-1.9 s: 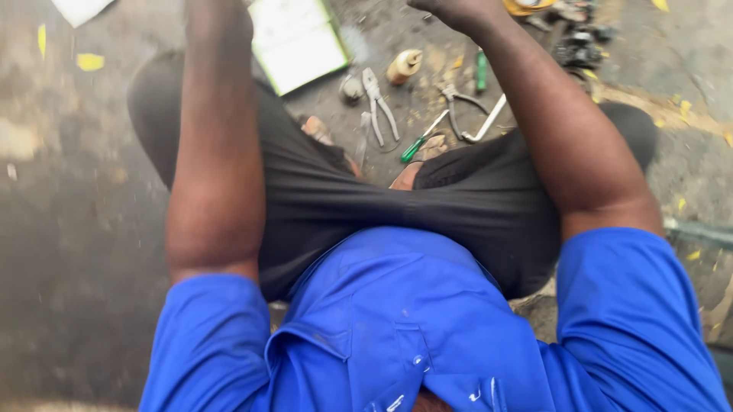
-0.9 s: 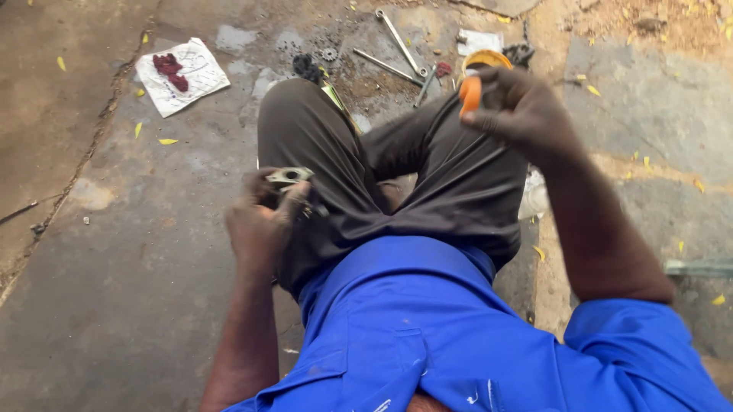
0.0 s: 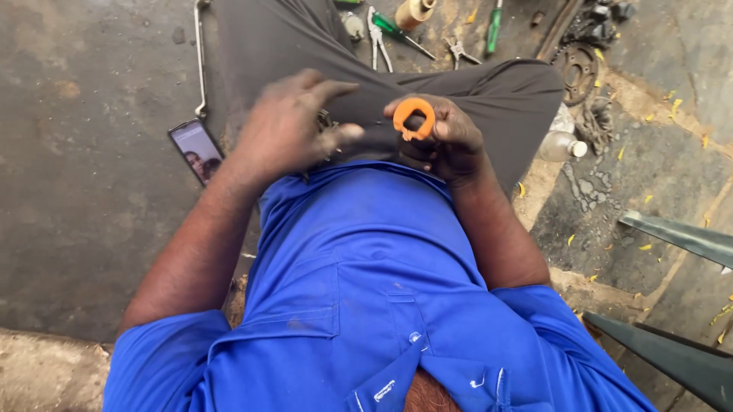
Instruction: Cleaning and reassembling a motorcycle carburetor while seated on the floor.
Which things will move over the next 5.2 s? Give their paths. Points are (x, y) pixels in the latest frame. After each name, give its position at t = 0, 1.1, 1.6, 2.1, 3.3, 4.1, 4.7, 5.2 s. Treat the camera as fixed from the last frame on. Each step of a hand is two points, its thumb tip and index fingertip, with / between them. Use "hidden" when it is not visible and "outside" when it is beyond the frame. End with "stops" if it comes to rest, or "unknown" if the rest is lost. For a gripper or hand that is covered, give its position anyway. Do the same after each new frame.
metal carburetor body: (324, 124) (316, 184) stops
orange carburetor float: (413, 119) (379, 109) (379, 122) (381, 125) (385, 124) (382, 121) (378, 109) (376, 113)
small float needle valve: hidden (432, 130) (432, 129) (428, 126) (414, 116) (387, 133) (376, 119) hidden
left hand: (352, 136)/(337, 88) (383, 129)/(371, 97) (383, 140)/(373, 105) (385, 142)/(375, 106) (388, 141)/(381, 107) (388, 145)/(383, 105) (380, 127)/(378, 111) (381, 131)/(377, 118)
right hand: (443, 123)/(389, 110) (438, 121)/(425, 109) (436, 130)/(415, 97) (436, 121)/(426, 115) (418, 120)/(418, 116) (392, 129)/(390, 126) (381, 122)/(383, 114) (378, 124)/(379, 116)

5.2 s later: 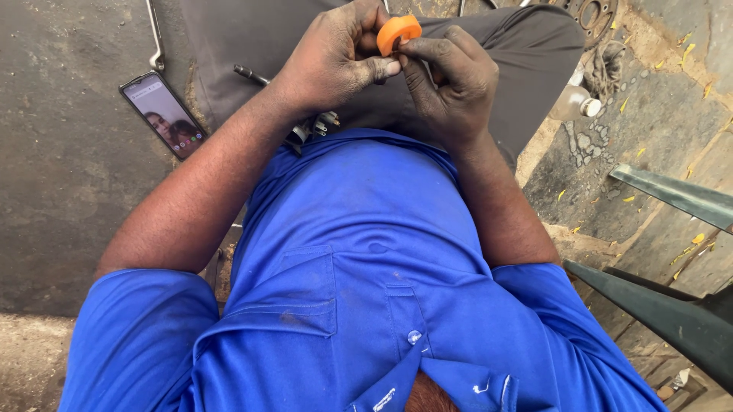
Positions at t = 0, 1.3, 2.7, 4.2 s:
left hand: (400, 62)/(397, 41) (397, 63)/(392, 42) (399, 62)/(398, 32) (402, 74)/(403, 17)
right hand: (398, 52)/(405, 43) (391, 53)/(396, 41) (402, 50)/(415, 32) (453, 54)/(450, 44)

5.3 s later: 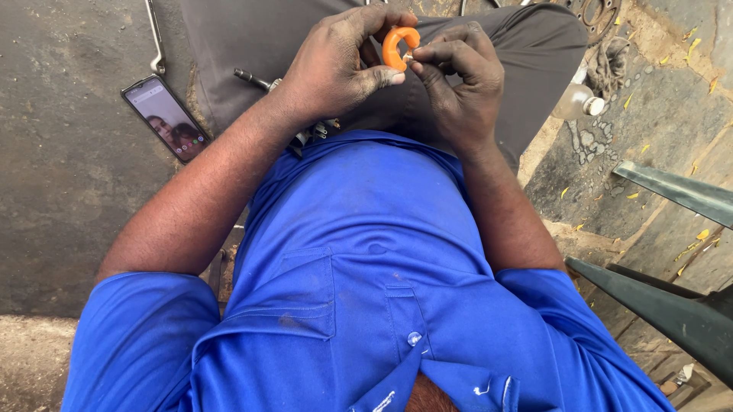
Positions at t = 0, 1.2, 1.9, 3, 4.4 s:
metal carburetor body: (309, 130) (309, 130) (309, 130) (309, 130) (307, 111)
orange carburetor float: (400, 48) (403, 58) (403, 54) (408, 61) (424, 49)
left hand: (406, 78)/(409, 17) (408, 84)/(414, 34) (410, 83)/(415, 29) (406, 81)/(424, 41) (327, 158)/(298, 63)
right hand: (411, 59)/(418, 54) (402, 58)/(418, 57) (405, 58)/(418, 58) (414, 59)/(425, 66) (413, 66)/(437, 31)

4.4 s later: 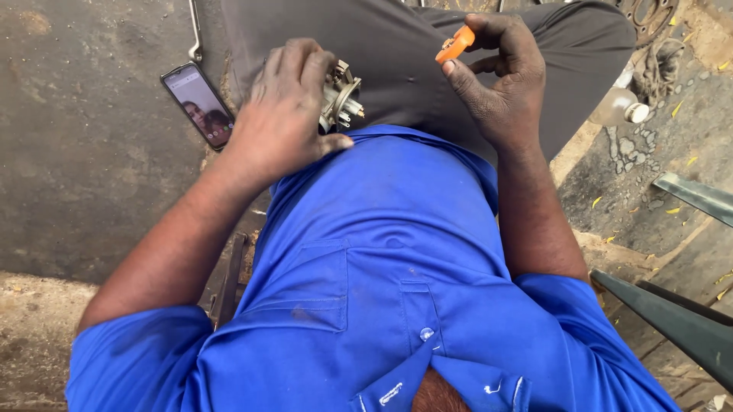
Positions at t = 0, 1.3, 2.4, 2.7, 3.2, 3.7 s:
orange carburetor float: (456, 45) (344, 94) (346, 95) (346, 95) (349, 90) (355, 88)
small float needle valve: (447, 44) (331, 81) (331, 86) (330, 86) hidden hidden
left hand: (354, 148)/(333, 55) (323, 39)/(341, 65) (321, 28)/(348, 62) (320, 45)/(344, 63) (335, 82)/(343, 58) (341, 79)/(350, 27)
right hand: (444, 61)/(470, 27) (346, 120)/(364, 77) (351, 124)/(356, 79) (353, 119)/(354, 80) (348, 126)/(354, 70) (351, 124)/(360, 53)

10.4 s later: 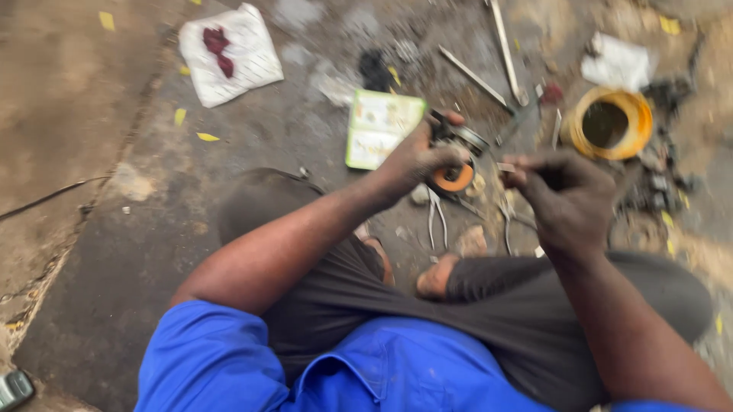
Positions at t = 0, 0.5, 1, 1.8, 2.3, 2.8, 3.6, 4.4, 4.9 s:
metal carburetor body: (454, 154) (453, 169) (450, 168) (449, 168) (448, 169) (447, 171) (454, 176) (457, 158) (460, 160)
orange carburetor float: (454, 175) (447, 186) (445, 185) (445, 188) (445, 190) (443, 191) (448, 196) (461, 175) (465, 175)
small float needle valve: hidden hidden hidden hidden hidden hidden (457, 183) (465, 164) (469, 165)
thin metal hinge pin: (505, 167) (478, 172) (473, 171) (468, 175) (467, 175) (472, 181) (473, 185) (479, 160) (482, 159)
left hand: (462, 155)/(460, 124) (456, 165)/(456, 130) (454, 163)/(453, 132) (454, 168)/(448, 127) (456, 170)/(445, 129) (455, 169)/(449, 133) (448, 170)/(458, 135) (443, 160)/(448, 121) (444, 162)/(450, 122)
right hand: (512, 175)/(518, 169) (485, 181)/(491, 171) (478, 179)/(487, 172) (475, 182)/(479, 178) (472, 179)/(477, 180) (478, 192)/(479, 178) (480, 198)/(483, 183) (455, 198)/(491, 164) (457, 198)/(492, 163)

